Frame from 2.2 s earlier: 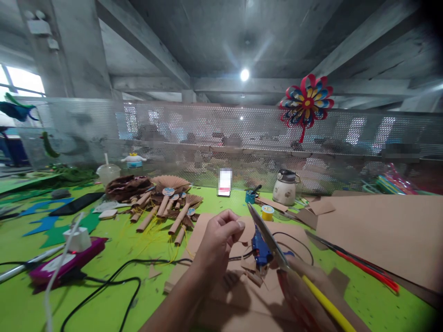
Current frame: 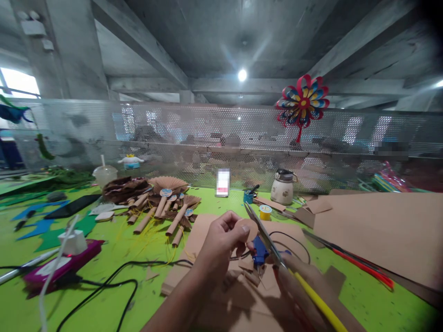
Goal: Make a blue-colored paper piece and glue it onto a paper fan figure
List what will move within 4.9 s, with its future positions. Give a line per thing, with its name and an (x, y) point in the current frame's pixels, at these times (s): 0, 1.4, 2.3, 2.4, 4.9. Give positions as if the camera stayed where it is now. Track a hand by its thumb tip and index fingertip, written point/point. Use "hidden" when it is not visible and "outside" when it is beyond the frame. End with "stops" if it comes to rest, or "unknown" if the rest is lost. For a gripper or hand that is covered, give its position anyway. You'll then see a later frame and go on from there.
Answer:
scissors with red and yellow handles: (282, 266) (353, 268) (353, 268) (353, 268) hidden
small round brown paper piece: (248, 231) (265, 249) (265, 246) (264, 244) (249, 227)
left hand: (252, 226)/(243, 231) (275, 263)/(266, 264) (273, 242)/(260, 248) (270, 240)/(258, 245) (249, 223)/(242, 231)
right hand: (278, 266)/(266, 266) (272, 244)/(269, 250) (271, 243)/(275, 256) (274, 237)/(274, 248) unknown

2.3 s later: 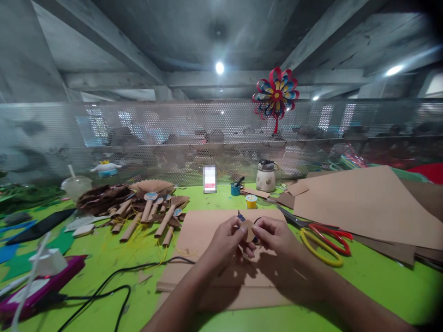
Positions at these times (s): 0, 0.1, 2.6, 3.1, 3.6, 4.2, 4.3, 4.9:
scissors with red and yellow handles: (311, 231) (311, 231) hidden hidden (267, 268) (270, 272) (276, 268) (283, 258)
small round brown paper piece: (248, 231) (247, 229) (231, 217) (232, 217) (233, 216) (234, 217) stops
left hand: (253, 226)/(244, 233) (251, 225)/(242, 232) (230, 213)/(226, 222) (234, 217)/(230, 217) (235, 217)/(232, 218) (235, 217)/(233, 217) (236, 217)/(234, 218) (238, 219)/(230, 223)

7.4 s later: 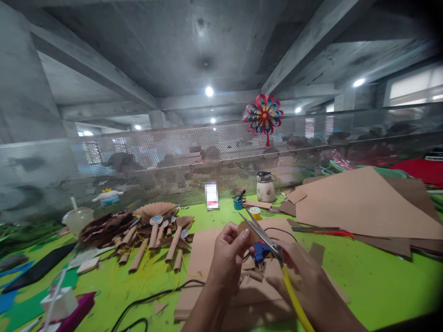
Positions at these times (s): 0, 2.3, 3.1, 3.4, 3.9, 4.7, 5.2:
scissors with red and yellow handles: (280, 258) (331, 236) (329, 235) (328, 235) (301, 252) (306, 255) (302, 259)
small round brown paper piece: (246, 232) (256, 239) (252, 234) (252, 233) (259, 240) (262, 245) (262, 242)
left hand: (250, 233)/(240, 239) (260, 238)/(248, 241) (252, 231)/(251, 233) (254, 231)/(253, 232) (261, 238)/(263, 235) (265, 242)/(267, 243) (263, 241)/(267, 242)
right hand: (274, 274)/(272, 246) (332, 238)/(328, 228) unknown

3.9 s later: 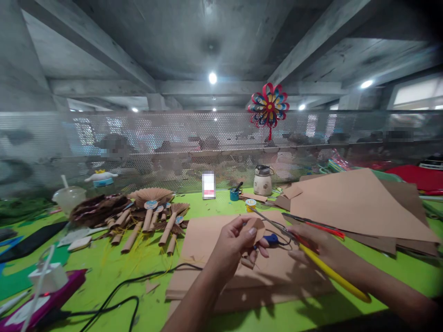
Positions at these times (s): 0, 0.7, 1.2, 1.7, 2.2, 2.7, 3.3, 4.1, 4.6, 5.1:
scissors with red and yellow handles: (298, 243) (300, 247) (298, 250) (298, 252) (299, 253) (298, 253) (300, 243) (317, 237) stops
small round brown paper piece: (255, 230) (257, 235) (258, 231) (257, 232) (256, 232) (256, 232) (255, 234) (253, 229) (245, 228) (230, 221)
left hand: (257, 228)/(258, 225) (261, 231)/(262, 233) (258, 231)/(262, 232) (259, 233)/(263, 231) (258, 233)/(262, 232) (258, 233)/(262, 231) (258, 232)/(261, 232) (255, 226)/(249, 221) (245, 225)/(248, 218) (234, 215)/(234, 216)
right hand: (289, 250)/(283, 239) (293, 259)/(283, 235) (292, 263)/(285, 253) (292, 261)/(282, 252) (291, 262)/(284, 258) (291, 261)/(283, 255) (292, 249)/(287, 240) (284, 220)/(281, 222) (264, 201)/(265, 208) unknown

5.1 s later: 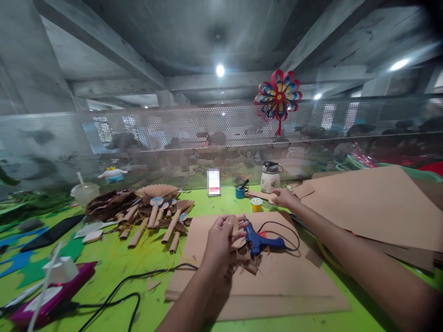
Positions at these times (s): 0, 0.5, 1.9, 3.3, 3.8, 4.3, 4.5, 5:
small round brown paper piece: (232, 224) (229, 222) (225, 219) (234, 225) (233, 230) (239, 231) (241, 231) (246, 237)
small jar of blue paint: (240, 193) (240, 193) (240, 193) (239, 186) (281, 268) (284, 262) stops
black pen with blue-painted tip: (244, 184) (244, 184) (244, 184) (246, 175) (295, 248) (293, 248) (292, 247) (280, 236)
left hand: (236, 217)/(236, 219) (233, 220)/(232, 216) (229, 216)/(227, 221) (238, 219)/(234, 229) (239, 227)/(235, 229) (246, 229)/(239, 228) (247, 229)/(241, 228) (255, 230)/(251, 234)

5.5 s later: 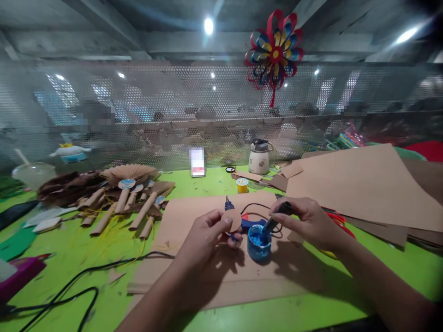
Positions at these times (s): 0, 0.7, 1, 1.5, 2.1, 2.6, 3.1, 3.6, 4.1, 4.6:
small round brown paper piece: (232, 220) (235, 223) (241, 227) (241, 230) (238, 223) stops
black pen with blue-painted tip: (276, 219) (278, 222) (282, 217) (288, 210) (290, 219) (280, 235) (279, 239) (280, 239) (276, 242) (276, 242)
left hand: (236, 218)/(236, 224) (239, 220)/(241, 228) (244, 224)/(249, 231) (241, 225)/(237, 244) (241, 224)/(245, 230) (242, 226)/(242, 232) stops
right hand: (272, 217)/(272, 220) (270, 219)/(276, 227) (282, 205)/(286, 218) (299, 201)/(290, 203) (283, 220)/(284, 214) (276, 240)/(267, 226) (274, 244)/(266, 231) (273, 245)/(264, 230) (267, 244)/(259, 232) (269, 245)/(261, 233)

